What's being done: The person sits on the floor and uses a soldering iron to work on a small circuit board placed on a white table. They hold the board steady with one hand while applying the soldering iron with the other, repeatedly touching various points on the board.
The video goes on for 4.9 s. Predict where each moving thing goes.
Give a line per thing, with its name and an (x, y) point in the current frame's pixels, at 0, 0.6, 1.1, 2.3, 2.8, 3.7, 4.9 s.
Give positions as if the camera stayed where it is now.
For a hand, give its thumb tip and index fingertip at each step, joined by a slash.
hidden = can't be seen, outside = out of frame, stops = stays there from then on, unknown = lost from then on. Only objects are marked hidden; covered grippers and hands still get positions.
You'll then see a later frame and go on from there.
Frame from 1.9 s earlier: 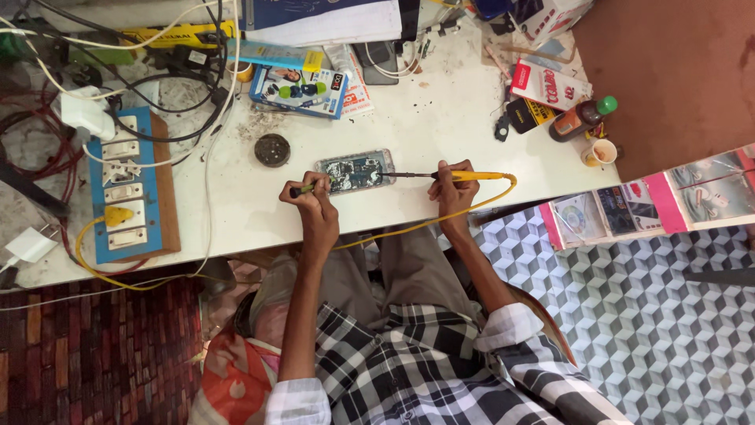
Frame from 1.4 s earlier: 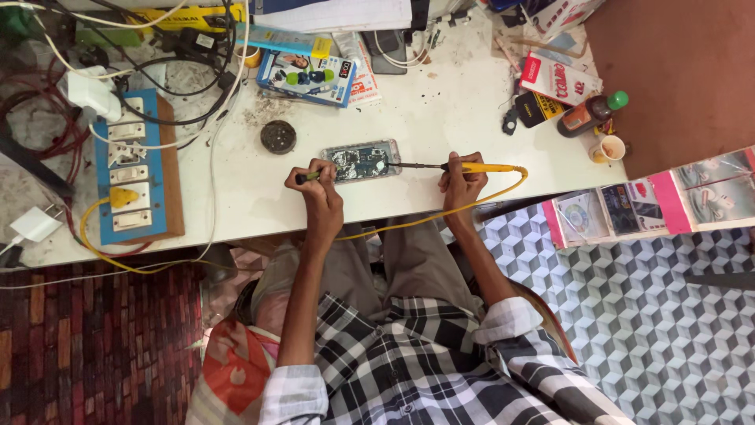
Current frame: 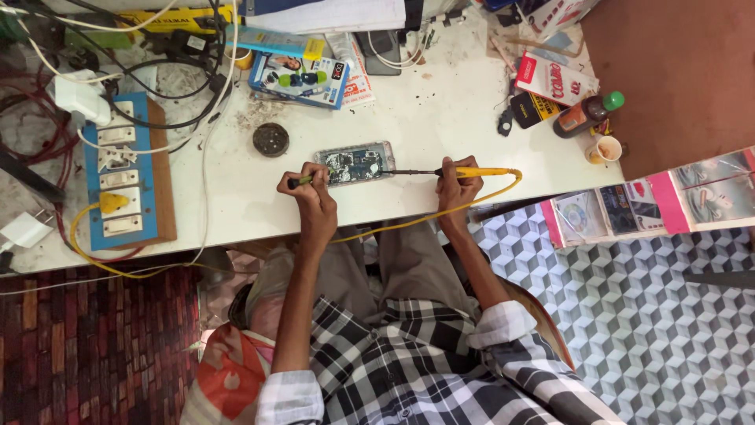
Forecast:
right hand: (447, 157)/(452, 173) (448, 157)/(451, 173) (449, 158)/(454, 175) (437, 156)/(439, 164) stops

